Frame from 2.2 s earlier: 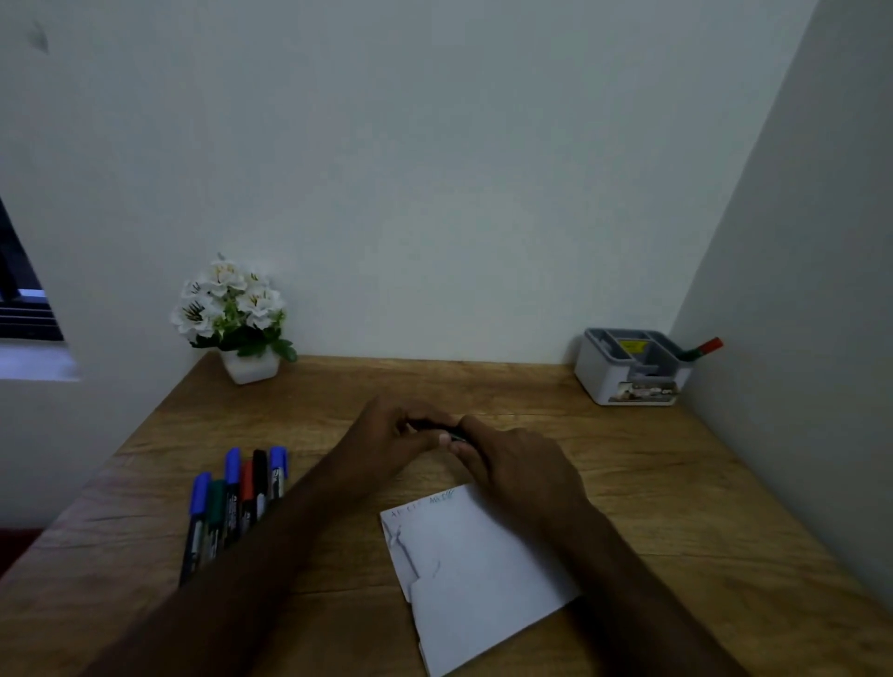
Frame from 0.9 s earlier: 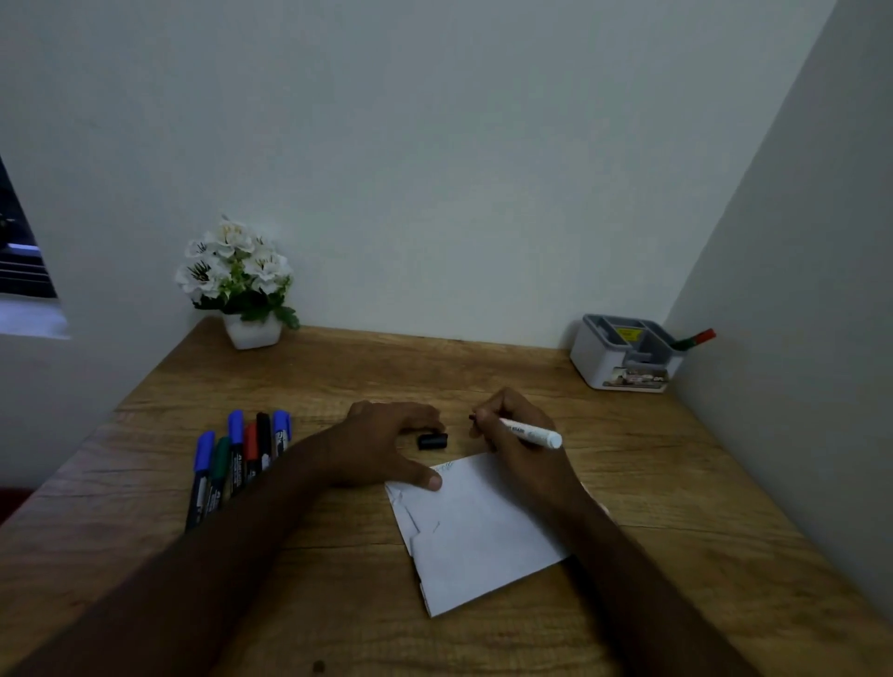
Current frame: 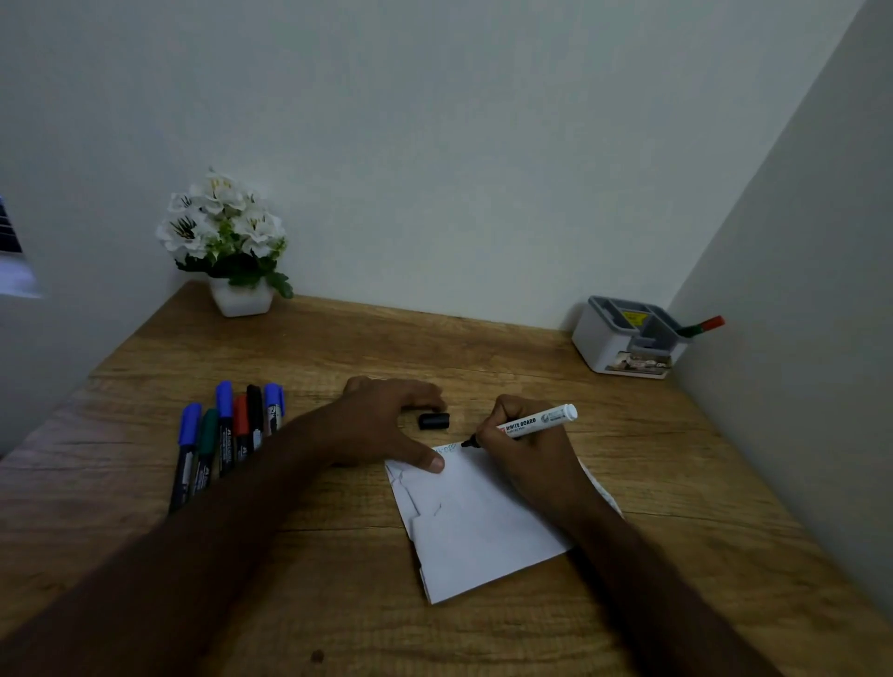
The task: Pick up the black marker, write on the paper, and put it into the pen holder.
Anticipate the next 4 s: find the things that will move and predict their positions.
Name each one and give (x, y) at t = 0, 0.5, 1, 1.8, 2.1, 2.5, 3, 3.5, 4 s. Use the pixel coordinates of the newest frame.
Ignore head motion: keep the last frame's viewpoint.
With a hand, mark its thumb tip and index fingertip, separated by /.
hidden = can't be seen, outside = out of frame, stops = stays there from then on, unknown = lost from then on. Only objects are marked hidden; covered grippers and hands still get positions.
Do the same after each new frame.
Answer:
right hand: (479, 427)/(482, 442) (476, 431)/(485, 443) (477, 431)/(494, 446) (484, 430)/(500, 444) (485, 430)/(505, 444) (490, 426)/(508, 439) stops

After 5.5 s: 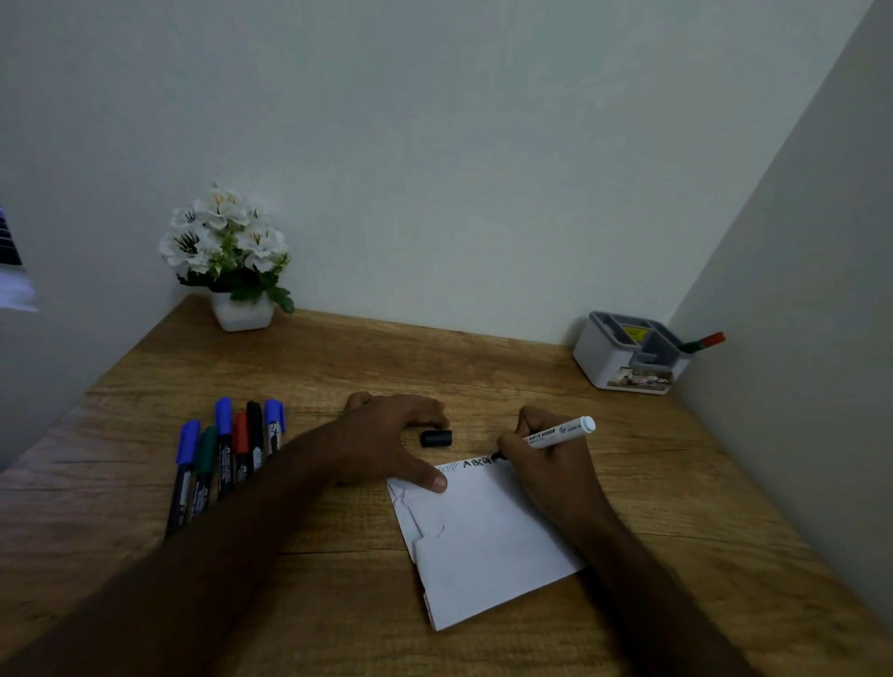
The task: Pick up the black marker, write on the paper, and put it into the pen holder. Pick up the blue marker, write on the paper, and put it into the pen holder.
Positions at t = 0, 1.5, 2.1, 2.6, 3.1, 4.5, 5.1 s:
white-barrel black marker: (547, 437) (547, 424) (542, 423) (535, 395) (564, 367) (693, 339) (693, 339)
wide black marker cap: (437, 438) (466, 414) (473, 422) (478, 416) (608, 399) (704, 331) (704, 331)
left hand: (449, 476)/(451, 411) (467, 428)/(482, 403) (468, 432)/(471, 419) (483, 444)/(482, 413) (553, 379)/(547, 369) (580, 361)/(570, 364) (283, 393)/(280, 403)
right hand: (502, 440)/(522, 456) (519, 415)/(523, 432) (516, 418)/(520, 433) (494, 416)/(491, 404) (588, 387)/(584, 372) (629, 351)/(630, 347) (306, 425)/(311, 436)

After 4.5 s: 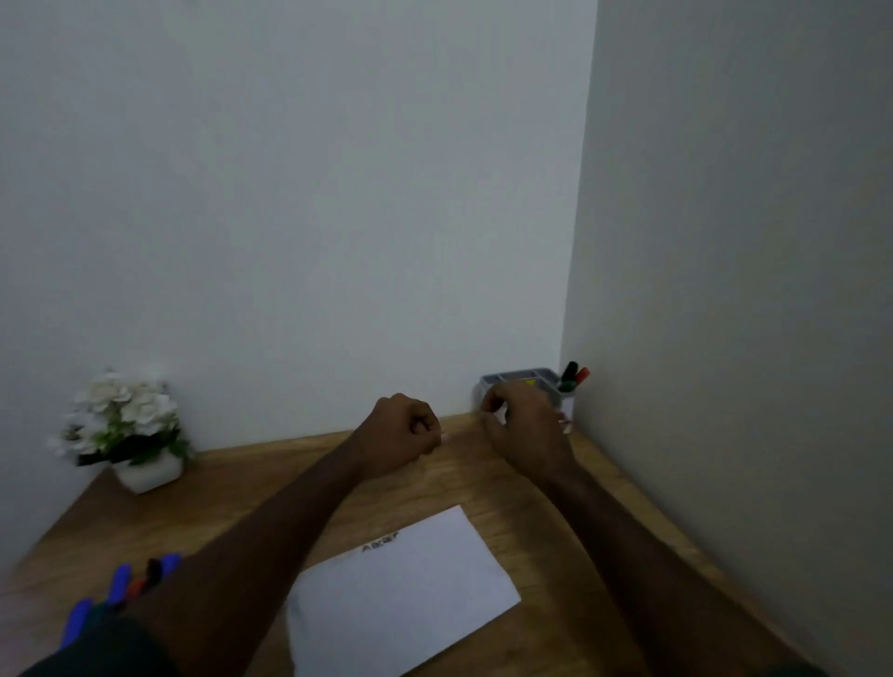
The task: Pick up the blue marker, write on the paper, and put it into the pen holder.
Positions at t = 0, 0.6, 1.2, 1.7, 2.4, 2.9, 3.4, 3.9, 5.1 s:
blue marker with dark barrel: (170, 567) (170, 567) (188, 545) (333, 517) (397, 509) (445, 504) (441, 516) (434, 505) (431, 507)
blue marker cap: (170, 561) (170, 561) (185, 530) (324, 511) (341, 518) (337, 528) stops
white sheet of paper: (395, 593) (395, 593) (395, 593) (395, 593) (395, 593) (395, 593) (376, 609) stops
left hand: (443, 437)/(435, 442) (165, 549)/(158, 561) (159, 540)/(169, 515) (317, 518)/(328, 505) (336, 513)/(337, 513) (361, 576)/(363, 510) (363, 570)/(374, 520) (363, 570)/(376, 532) (362, 571)/(375, 532)
right hand: (487, 415)/(484, 411) (176, 578)/(184, 587) (196, 550)/(202, 533) (327, 517)/(339, 513) (418, 480)/(385, 464) (406, 475)/(403, 499) (409, 523)/(411, 521) (403, 519)/(408, 528) (405, 518)/(409, 530)

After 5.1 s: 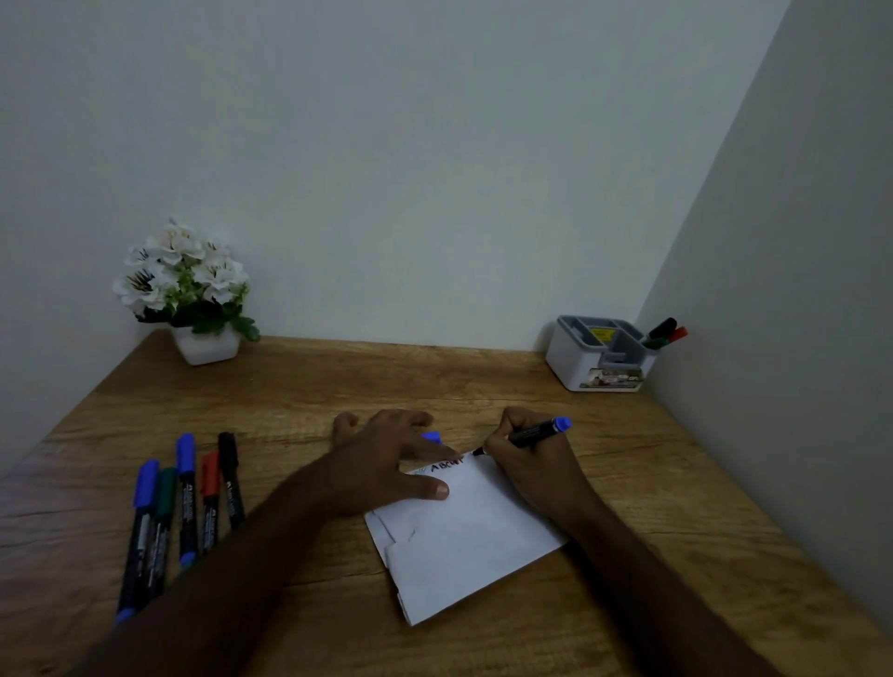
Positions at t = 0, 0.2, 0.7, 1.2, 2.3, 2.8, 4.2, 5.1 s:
blue marker with dark barrel: (527, 436) (528, 436) (529, 436) (536, 433) (537, 433) (540, 432) (541, 430) (552, 426)
blue marker cap: (431, 437) (431, 437) (431, 437) (431, 437) (431, 437) (431, 437) (431, 437) (437, 418)
left hand: (449, 485)/(456, 449) (449, 485)/(456, 449) (449, 485)/(456, 449) (449, 486)/(456, 448) (450, 486)/(457, 450) (450, 485)/(457, 452) (450, 484)/(457, 449) (437, 417)/(442, 409)
right hand: (489, 441)/(500, 454) (489, 442)/(500, 453) (490, 443)/(503, 455) (495, 437)/(511, 451) (497, 437)/(515, 451) (501, 437)/(515, 448) (505, 430)/(520, 445) (511, 417)/(513, 433)

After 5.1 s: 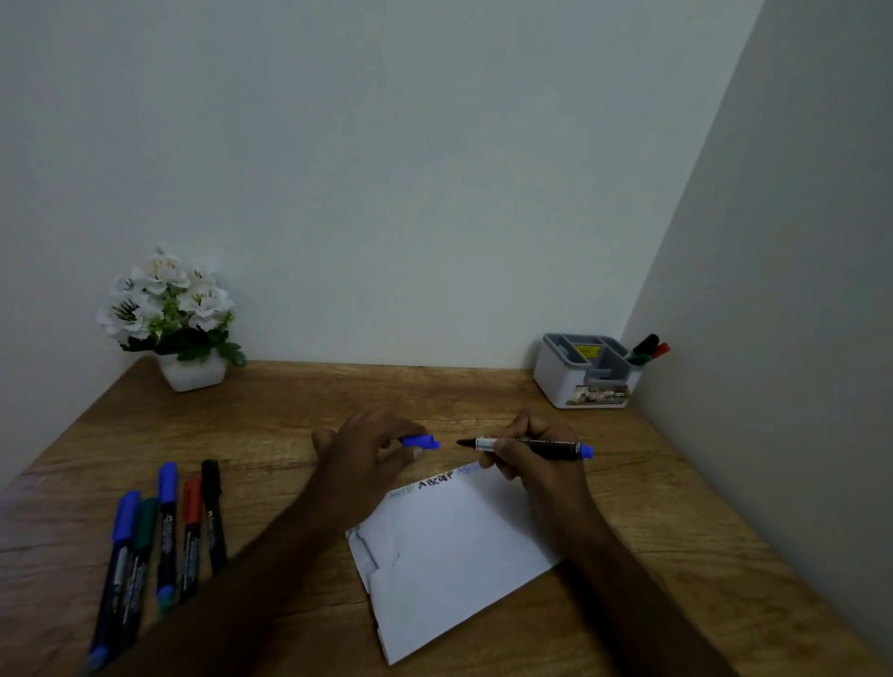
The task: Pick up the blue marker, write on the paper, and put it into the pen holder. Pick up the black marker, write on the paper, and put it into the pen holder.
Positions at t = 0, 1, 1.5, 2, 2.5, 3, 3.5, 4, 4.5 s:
blue marker with dark barrel: (530, 448) (513, 448) (511, 428) (574, 348) (645, 339) (637, 342) (629, 346) stops
blue marker cap: (420, 441) (440, 460) (450, 454) (594, 388) (611, 369) (625, 354) (638, 340) stops
slim black marker with green end: (214, 518) (214, 518) (214, 518) (214, 518) (214, 518) (214, 518) (214, 518) (214, 518) (278, 440)
slim black marker cap: (211, 479) (211, 479) (211, 479) (211, 479) (211, 479) (211, 479) (211, 479) (211, 479) (252, 420)
left hand: (420, 440)/(427, 432) (448, 459)/(450, 457) (459, 460)/(460, 452) (550, 400)/(528, 393) (595, 365)/(581, 360) (576, 370)/(563, 366) (463, 394)/(456, 399) (169, 469)/(185, 473) (220, 452)/(218, 397)
right hand: (493, 439)/(497, 454) (474, 445)/(481, 461) (464, 453)/(466, 452) (580, 381)/(575, 362) (666, 342)/(665, 321) (642, 338)/(643, 320) (494, 390)/(486, 389) (227, 494)/(226, 498) (273, 450)/(275, 435)

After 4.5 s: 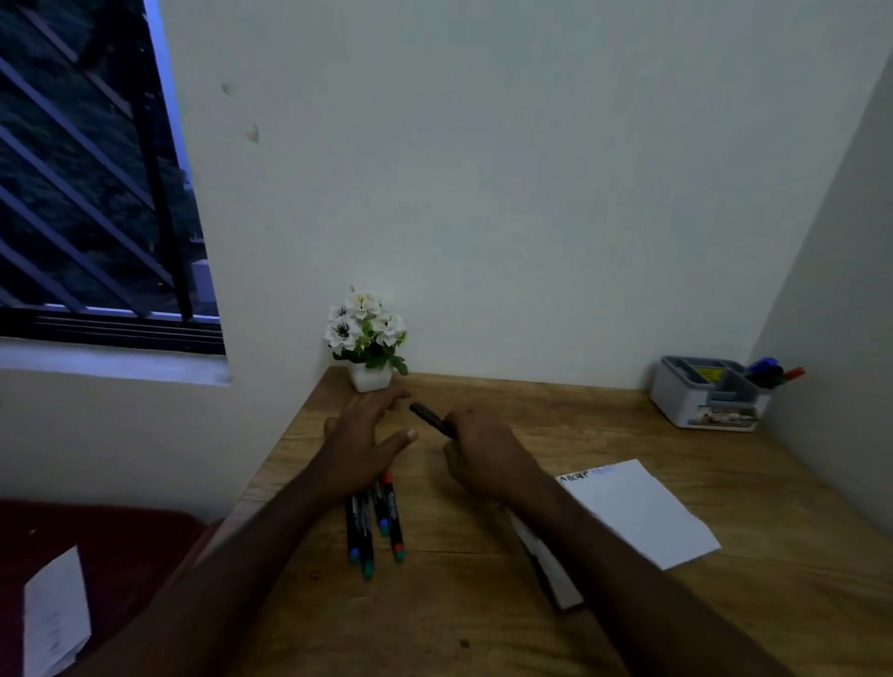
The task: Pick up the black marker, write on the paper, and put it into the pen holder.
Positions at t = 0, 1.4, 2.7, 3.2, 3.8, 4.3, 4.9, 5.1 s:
slim black marker with green end: (446, 429) (685, 448) (672, 457) stops
slim black marker cap: (424, 413) (577, 467) stops
left hand: (415, 431)/(413, 392) (594, 501)/(592, 475) (593, 510)/(592, 478) (593, 511)/(594, 480) (594, 509)/(593, 480) (592, 519)/(592, 480) stops
right hand: (445, 435)/(443, 425) (657, 413)/(630, 442) (631, 462)/(640, 476) (630, 462)/(642, 478) (631, 461)/(641, 473) (631, 460)/(646, 475) stops

